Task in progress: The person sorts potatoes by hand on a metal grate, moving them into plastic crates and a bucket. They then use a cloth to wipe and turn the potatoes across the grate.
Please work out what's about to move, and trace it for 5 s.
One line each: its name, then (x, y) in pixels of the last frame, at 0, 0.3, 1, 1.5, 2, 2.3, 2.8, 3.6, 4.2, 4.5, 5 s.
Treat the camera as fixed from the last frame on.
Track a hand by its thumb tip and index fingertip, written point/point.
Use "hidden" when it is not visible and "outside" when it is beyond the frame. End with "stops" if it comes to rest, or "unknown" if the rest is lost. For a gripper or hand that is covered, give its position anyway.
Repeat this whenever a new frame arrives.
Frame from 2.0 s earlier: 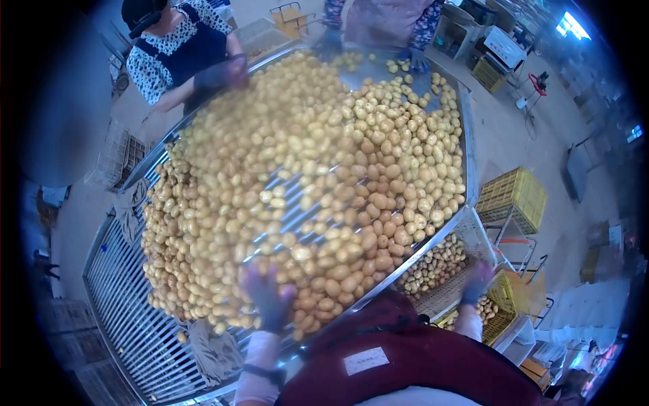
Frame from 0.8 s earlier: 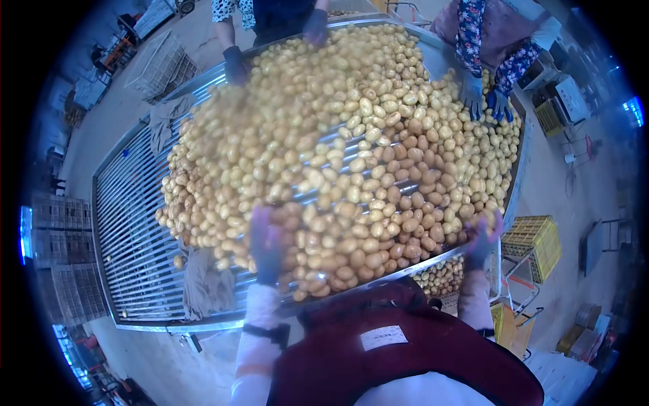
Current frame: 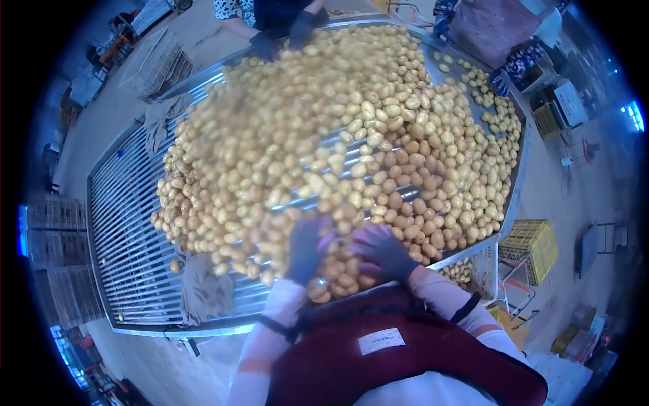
handful of potatoes: hidden hidden hidden hidden (463, 274) (488, 348) hidden hidden hidden hidden hidden
left hand: (331, 236)/(326, 219) (249, 262)/(239, 253) (324, 252)/(323, 236) (338, 251)/(332, 232) (414, 267)/(416, 225) (273, 254)/(248, 234) (335, 270)/(308, 238) (328, 141)/(323, 124) (336, 156)/(326, 134) (337, 207)/(334, 187) (315, 153)/(308, 140)
right hand: (366, 260)/(359, 243) (385, 172)/(383, 154) (366, 239)/(367, 230) (367, 247)/(365, 233) (461, 276)/(453, 260) (499, 349)/(495, 337) (405, 226)/(427, 198) (389, 90)/(393, 75) (327, 141)/(320, 130) (363, 159)/(358, 146) (323, 159)/(324, 152)

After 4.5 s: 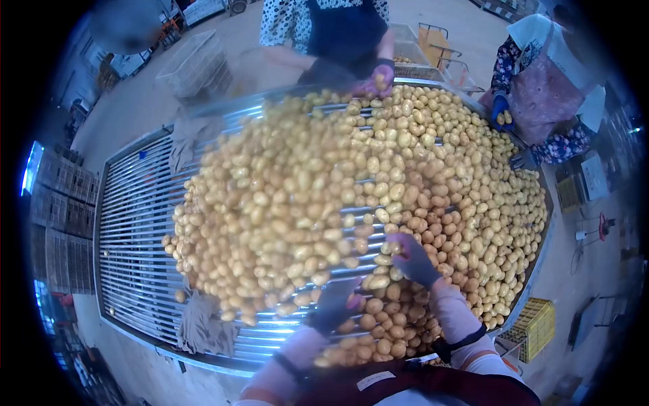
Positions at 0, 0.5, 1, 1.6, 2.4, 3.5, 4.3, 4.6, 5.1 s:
handful of potatoes: hidden hidden hidden (411, 352) outside hidden hidden hidden hidden
handful of potatoes: hidden hidden hidden hidden hidden hidden (456, 311) (437, 328) (436, 368)
left hand: (358, 293)/(358, 273) (345, 229)/(340, 212) (347, 260)/(347, 249) (414, 353)/(424, 335) (416, 331)/(419, 307) (355, 236)/(355, 219) (341, 235)/(338, 224) (335, 267)/(331, 261) (417, 393)/(433, 369)
right hand: (393, 253)/(391, 237) (353, 240)/(354, 230) (365, 259)/(364, 248) (402, 351)/(402, 322) outside/(471, 405) (418, 297)/(424, 288) (464, 305)/(458, 293) (441, 324)/(431, 315) (424, 364)/(424, 361)

